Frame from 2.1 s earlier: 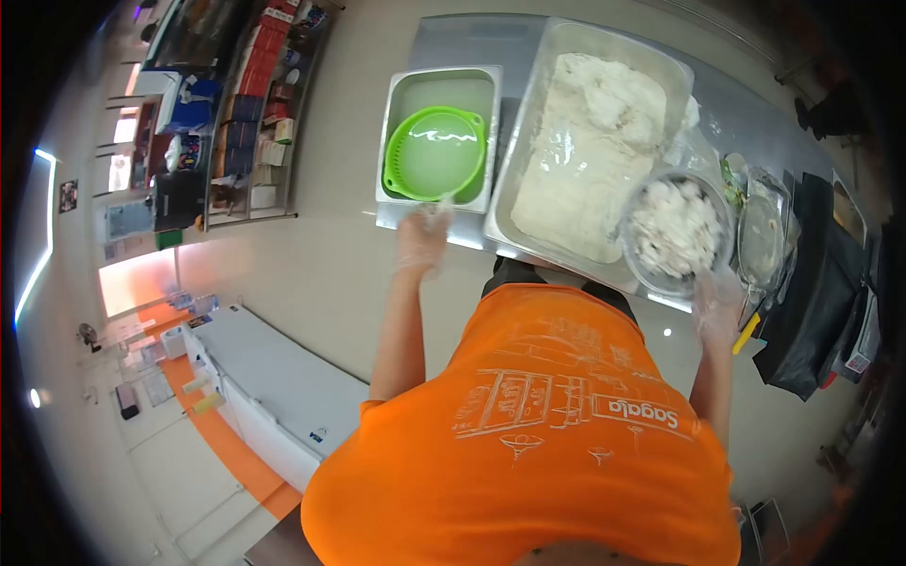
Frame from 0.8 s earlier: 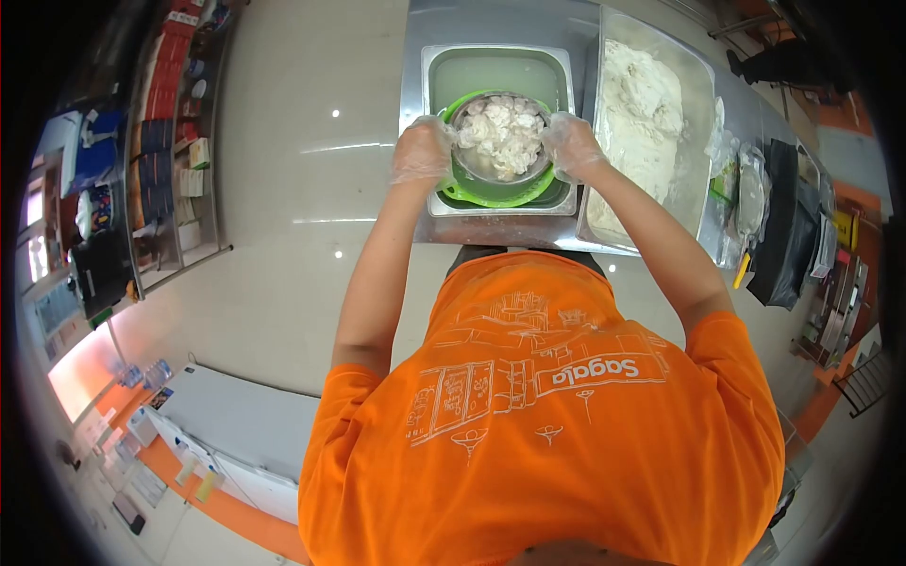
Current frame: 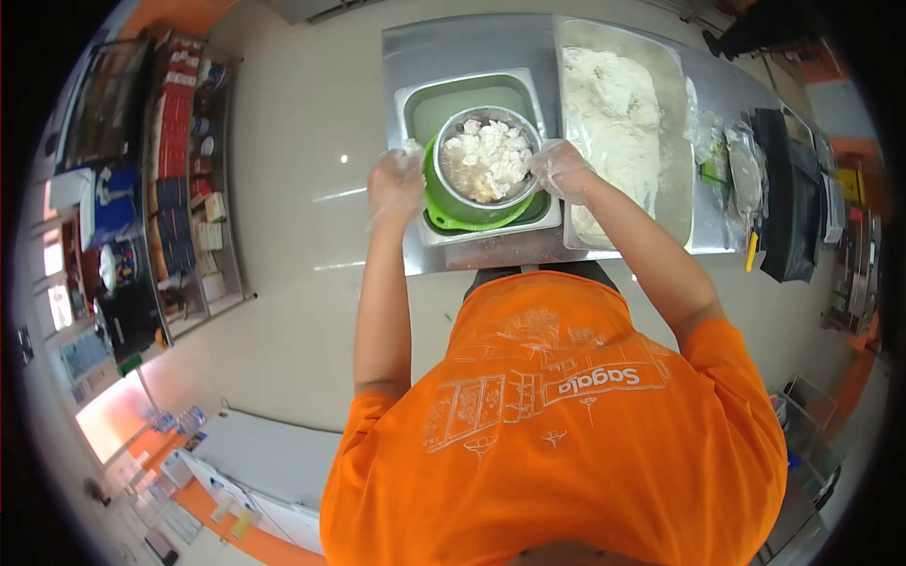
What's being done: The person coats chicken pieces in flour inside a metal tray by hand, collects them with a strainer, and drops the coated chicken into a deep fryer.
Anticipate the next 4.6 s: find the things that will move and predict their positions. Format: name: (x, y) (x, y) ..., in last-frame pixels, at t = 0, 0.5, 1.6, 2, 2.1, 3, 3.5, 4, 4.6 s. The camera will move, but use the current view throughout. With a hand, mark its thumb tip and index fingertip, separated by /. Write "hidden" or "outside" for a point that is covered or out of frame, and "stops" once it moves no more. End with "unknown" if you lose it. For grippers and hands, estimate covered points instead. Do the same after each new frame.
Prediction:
round metal bowl: (487, 158) (696, 175) (697, 212) (706, 210) (707, 210) (703, 209) (698, 208) (707, 211) (709, 211)
raw chicken pieces: (486, 158) (696, 176) (704, 213) (697, 212) (699, 210) (703, 211) (701, 211) (701, 209) (692, 204)
left hand: (417, 157)/(401, 153) (673, 184)/(662, 181) (680, 224)/(670, 218) (692, 222)/(685, 219) (692, 222)/(684, 217) (695, 227)/(683, 219) (685, 229)/(677, 223) (696, 219)/(682, 215) (700, 221)/(691, 220)
right hand: (529, 167)/(534, 173) (714, 212)/(711, 211) (715, 221)/(711, 212) (698, 221)/(699, 213) (703, 212)/(700, 201) (721, 220)/(719, 211) (715, 214)/(714, 196) (707, 209)/(707, 195) (701, 217)/(701, 207)

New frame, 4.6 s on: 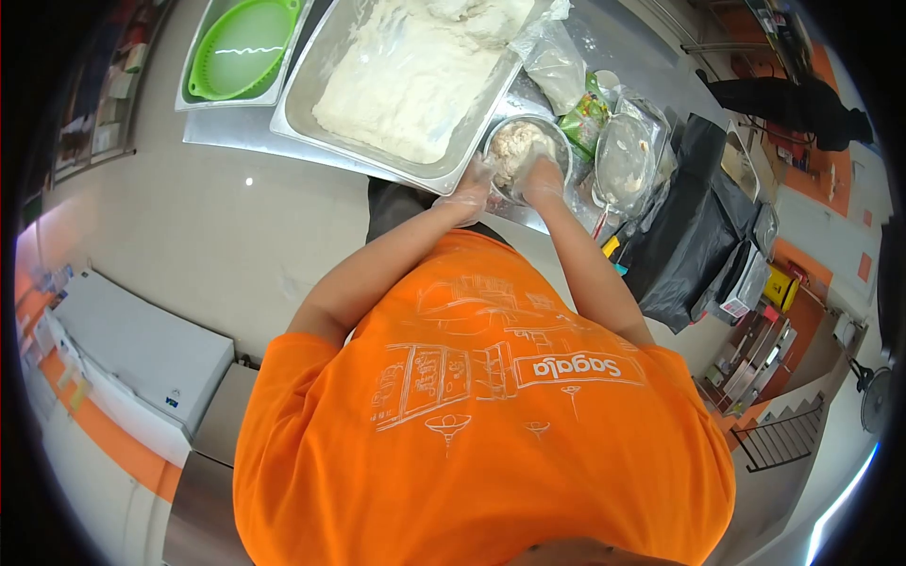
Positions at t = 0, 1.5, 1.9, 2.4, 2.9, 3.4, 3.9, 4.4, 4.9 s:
right hand: (525, 172)/(533, 162) (529, 187)/(516, 164) (520, 164)/(524, 157) (539, 155)/(545, 129) (532, 157)/(535, 137) (536, 159)/(547, 132) (550, 173)/(548, 149) (549, 172)/(557, 141) (518, 164)/(520, 147)

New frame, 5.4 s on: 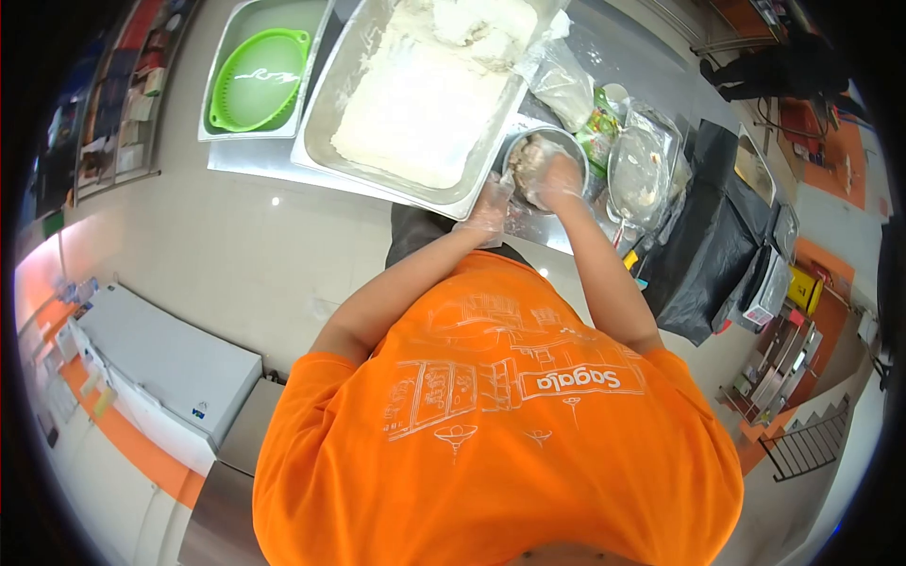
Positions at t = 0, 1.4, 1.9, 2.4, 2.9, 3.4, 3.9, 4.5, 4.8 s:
raw chicken pieces: (531, 166) (404, 132) (395, 131) stops
left hand: (513, 179)/(512, 194) (515, 203)/(507, 185) (517, 188)/(508, 181) (507, 185)/(504, 176) (506, 182)/(496, 174) (512, 190)/(506, 180) (514, 181)/(500, 170) (526, 222)/(513, 223) (489, 228)/(472, 224)
right hand: (538, 167)/(543, 158) (389, 135)/(389, 123) (549, 165)/(539, 125) (532, 190)/(531, 183) (554, 176)/(549, 161) (550, 178)/(541, 150) (526, 182)/(522, 170) (586, 168)/(574, 151) (482, 107)/(463, 104)

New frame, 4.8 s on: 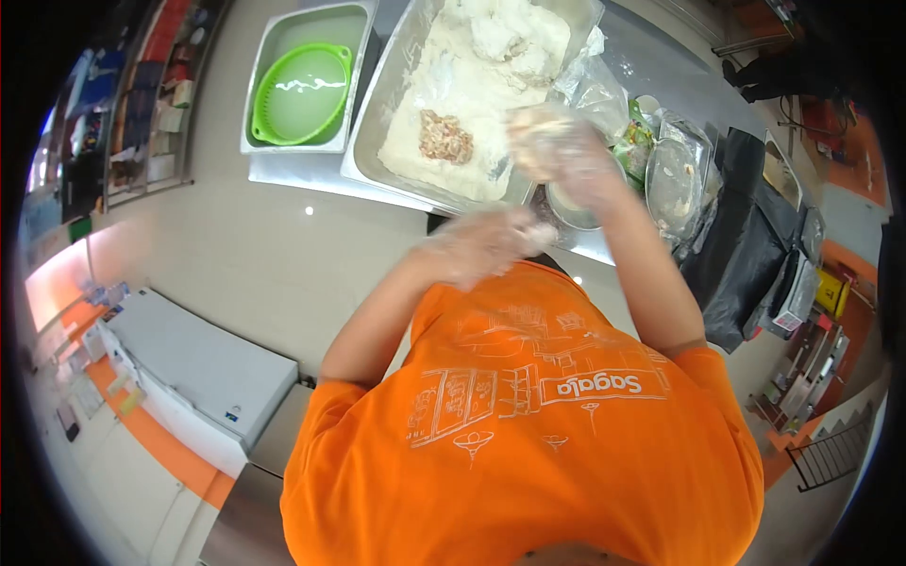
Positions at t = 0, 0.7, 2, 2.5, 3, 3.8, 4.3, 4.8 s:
clear plastic flour bag: (596, 93) (596, 93) (503, 92) (458, 107) (478, 111) (487, 116) (520, 128) (619, 164)
left hand: (546, 245)/(528, 240) (560, 92)/(541, 69) (403, 54)/(410, 58) (390, 87)/(384, 52) (406, 89)/(417, 82) (407, 67)/(406, 64) (518, 69)/(513, 57) (506, 57)/(477, 60)
right hand: (536, 130)/(517, 125) (580, 177)/(573, 146) (592, 152)/(597, 131) (472, 134)/(474, 109) (460, 132)/(464, 106) (571, 172)/(578, 162) (601, 197)/(612, 188) (644, 235)/(633, 236)

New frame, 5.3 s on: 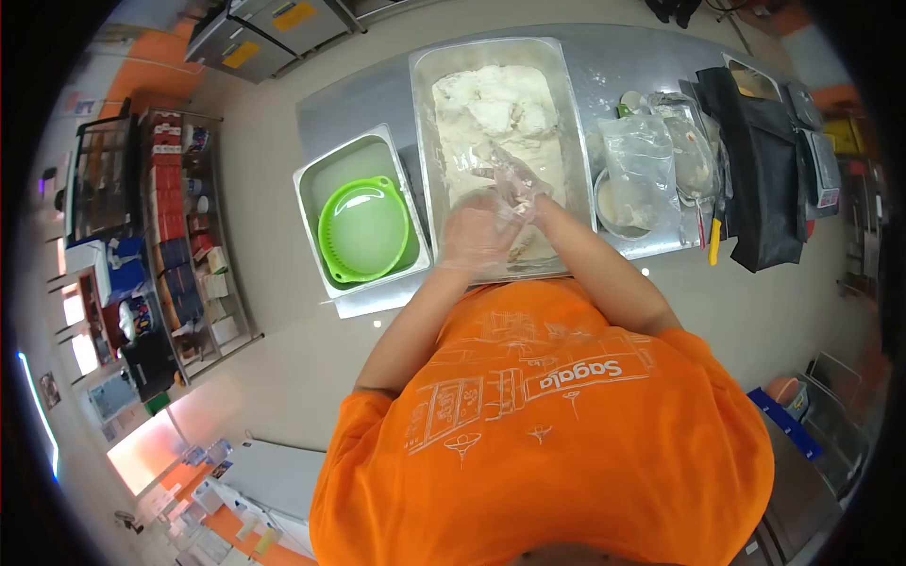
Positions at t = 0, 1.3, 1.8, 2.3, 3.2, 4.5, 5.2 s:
raw chicken pieces: (497, 239) (497, 239) (495, 241) (506, 232) (525, 237) (515, 228) (494, 195)
left hand: (521, 210)/(495, 209) (544, 253)/(535, 246) (489, 180)/(472, 174) (492, 199)/(495, 209) (502, 225)/(494, 210) (502, 220)/(494, 203) (492, 233)/(477, 227)
right hand: (498, 154)/(483, 155) (537, 170)/(516, 159) (504, 234)/(486, 223) (504, 227)/(497, 209) (551, 227)/(547, 218) (547, 230)/(550, 221) (505, 213)/(496, 196)

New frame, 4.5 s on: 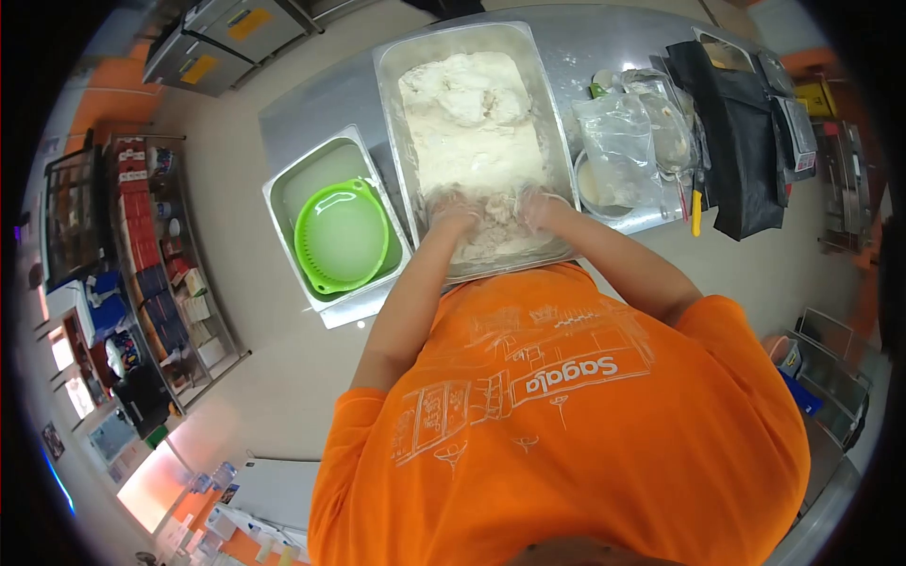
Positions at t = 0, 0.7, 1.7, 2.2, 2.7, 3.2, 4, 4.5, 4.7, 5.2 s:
raw chicken pieces: (495, 218) (466, 184) (487, 232) (478, 192) (466, 239) (486, 234) (473, 232) (488, 237) (485, 229) (480, 195)
left hand: (482, 212)/(472, 195) (474, 226)/(458, 221) (481, 202)/(478, 202) (475, 219)/(452, 207) (464, 187)/(450, 173) (472, 203)/(481, 212) (461, 201)/(452, 188) (476, 211)/(473, 219) (467, 197)/(485, 201) (468, 237)/(459, 230)
right hand: (530, 218)/(531, 208) (485, 205)/(474, 188) (482, 231)/(484, 224) (486, 211)/(491, 201) (482, 236)/(475, 225) (495, 211)/(493, 222) (473, 227)/(457, 217) (480, 228)/(486, 226) (478, 199)/(478, 203) (475, 182)/(468, 174)

